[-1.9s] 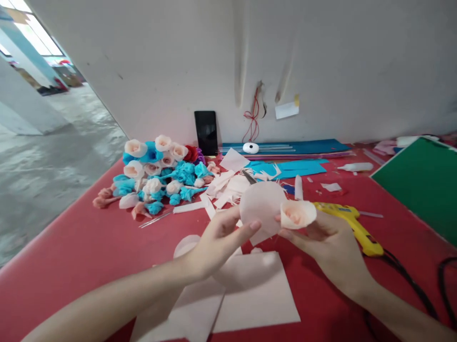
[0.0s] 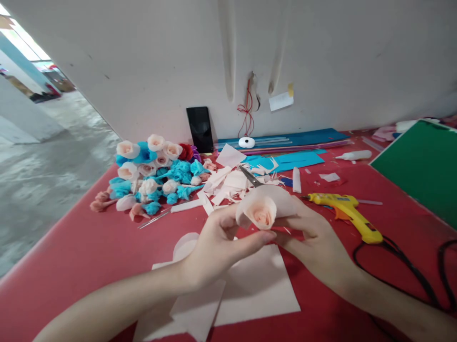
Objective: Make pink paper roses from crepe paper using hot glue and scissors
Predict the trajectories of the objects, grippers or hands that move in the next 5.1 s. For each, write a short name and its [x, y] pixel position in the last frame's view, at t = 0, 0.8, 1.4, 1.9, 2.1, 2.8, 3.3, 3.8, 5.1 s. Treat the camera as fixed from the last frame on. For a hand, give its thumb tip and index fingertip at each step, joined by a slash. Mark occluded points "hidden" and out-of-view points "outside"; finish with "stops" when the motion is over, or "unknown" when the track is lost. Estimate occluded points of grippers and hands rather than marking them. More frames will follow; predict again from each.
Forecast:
pink paper rose bud: [262, 215] [256, 202] [269, 201] [268, 208] [269, 209] [259, 214] [252, 229] [253, 224] hidden
pink crepe paper petal: [270, 198] [268, 194] [279, 196] [279, 202] [279, 203] [273, 207] [264, 225] [270, 220] [280, 237]
left hand: [273, 231]/[269, 235] [265, 217]/[254, 234] [253, 203]/[273, 206] [277, 243]/[281, 235] [277, 242]/[282, 236] [271, 246]/[277, 235] [270, 243]/[270, 213] [267, 236]/[265, 214] [261, 246]/[277, 248]
right hand: [265, 229]/[256, 229] [266, 227]/[262, 210] [274, 224]/[269, 226] [272, 235]/[263, 230] [273, 236]/[261, 227] [270, 233]/[264, 235] [278, 240]/[275, 235] [281, 237]/[278, 236] [278, 252]/[275, 256]

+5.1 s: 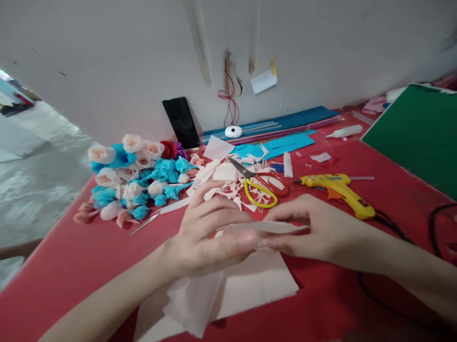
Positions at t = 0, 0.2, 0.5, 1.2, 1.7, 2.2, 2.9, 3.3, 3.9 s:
pink paper rose bud: hidden hidden hidden hidden hidden [237, 230] [229, 240] [225, 246] [218, 240]
pink crepe paper petal: [266, 228] [263, 233] [265, 230] [257, 232] [254, 232] [250, 216] [253, 244] [244, 230] [232, 219]
yellow hot glue gun: [338, 186] [338, 186] [338, 186] [338, 186] [338, 186] [338, 186] [332, 184] [353, 170] [335, 220]
left hand: [248, 239]/[260, 241] [251, 237]/[265, 247] [254, 239]/[256, 246] [252, 239]/[256, 243] [253, 236]/[253, 245] [250, 229]/[249, 229] [247, 246]/[247, 250] [237, 233]/[237, 238] [232, 226]/[232, 228]
right hand: [263, 244]/[263, 248] [267, 246]/[269, 251] [265, 242]/[265, 246] [267, 243]/[264, 249] [269, 234]/[261, 238] [285, 185]/[278, 187] [346, 192]/[339, 193] [353, 190]/[360, 178] [311, 240]/[329, 232]

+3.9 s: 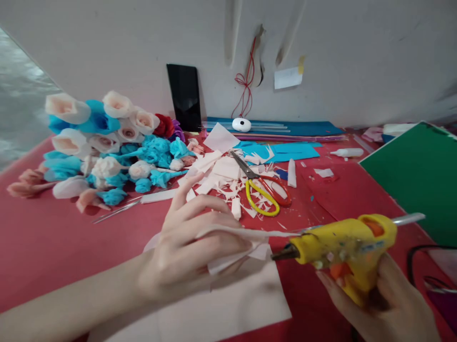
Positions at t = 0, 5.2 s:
left hand: [249, 244]/[247, 247] [253, 255]/[248, 255]

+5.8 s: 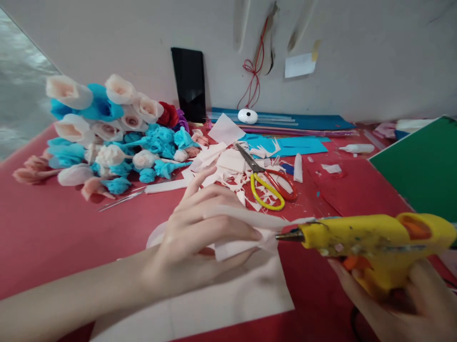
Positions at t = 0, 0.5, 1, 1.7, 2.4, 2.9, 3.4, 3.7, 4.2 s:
pink paper rose bud: [234, 250] [235, 223] [237, 223] [236, 223] [243, 223] [236, 222] [237, 223] [236, 225] [239, 229]
pink crepe paper petal: [257, 219] [255, 201] [252, 206] [251, 208] [258, 207] [248, 207] [252, 207] [252, 209] [254, 214]
yellow hot glue gun: hidden [397, 221] [368, 212] [343, 204] stops
left hand: [258, 239]/[259, 239] [252, 225]/[247, 221] [253, 227]/[246, 225] [253, 227]/[245, 223] [250, 231]/[247, 222] [253, 231]/[248, 223] [251, 230]/[247, 225] [251, 233]/[247, 228] [253, 232]/[249, 230]

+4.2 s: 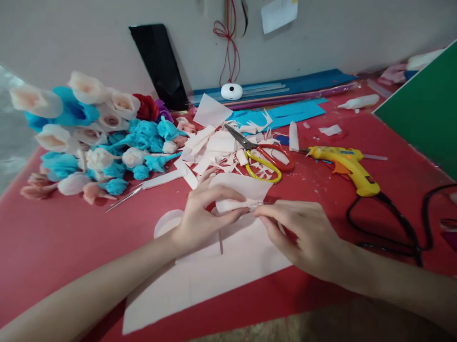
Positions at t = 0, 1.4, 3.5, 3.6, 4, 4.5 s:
pink paper rose bud: [233, 205] [233, 218] [236, 212] [236, 214] [235, 217] [234, 218]
pink crepe paper petal: [245, 188] [245, 200] [252, 195] [251, 196] [253, 199] [255, 202]
left hand: [247, 206]/[242, 204] [249, 218]/[248, 217] [251, 225]/[245, 216] [251, 227]/[245, 217] [254, 230]/[247, 222] [253, 231]/[247, 220]
right hand: [267, 219]/[256, 213] [269, 221]/[257, 215] [261, 229]/[262, 228] [261, 228]/[262, 229] [257, 228]/[258, 229] [260, 232]/[261, 238]

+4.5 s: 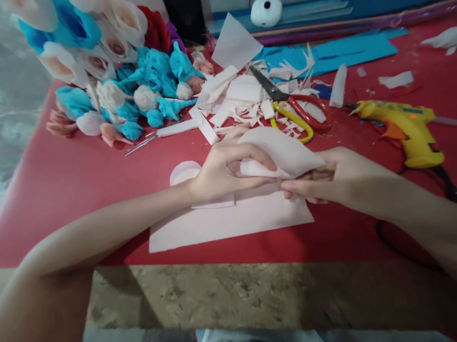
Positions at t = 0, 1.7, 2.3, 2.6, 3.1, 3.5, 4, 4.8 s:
pink paper rose bud: [256, 169] [249, 181] [260, 174] [263, 169] [271, 164] [267, 171] [266, 180] [250, 169]
pink crepe paper petal: [284, 152] [300, 167] [303, 157] [307, 149] [317, 140] [310, 149] [306, 164] [280, 161]
left hand: [276, 183]/[271, 172] [281, 204]/[276, 186] [281, 194]/[300, 148] [290, 197]/[293, 87] [297, 207]/[309, 179] [300, 205]/[313, 206] [298, 204]/[309, 200] [314, 201]/[311, 181]
right hand: [283, 186]/[284, 191] [298, 221]/[295, 224] [296, 196]/[301, 227] [295, 184]/[298, 218] [302, 180]/[307, 228] [303, 185]/[305, 235] [305, 186]/[314, 209] [301, 196]/[308, 212]

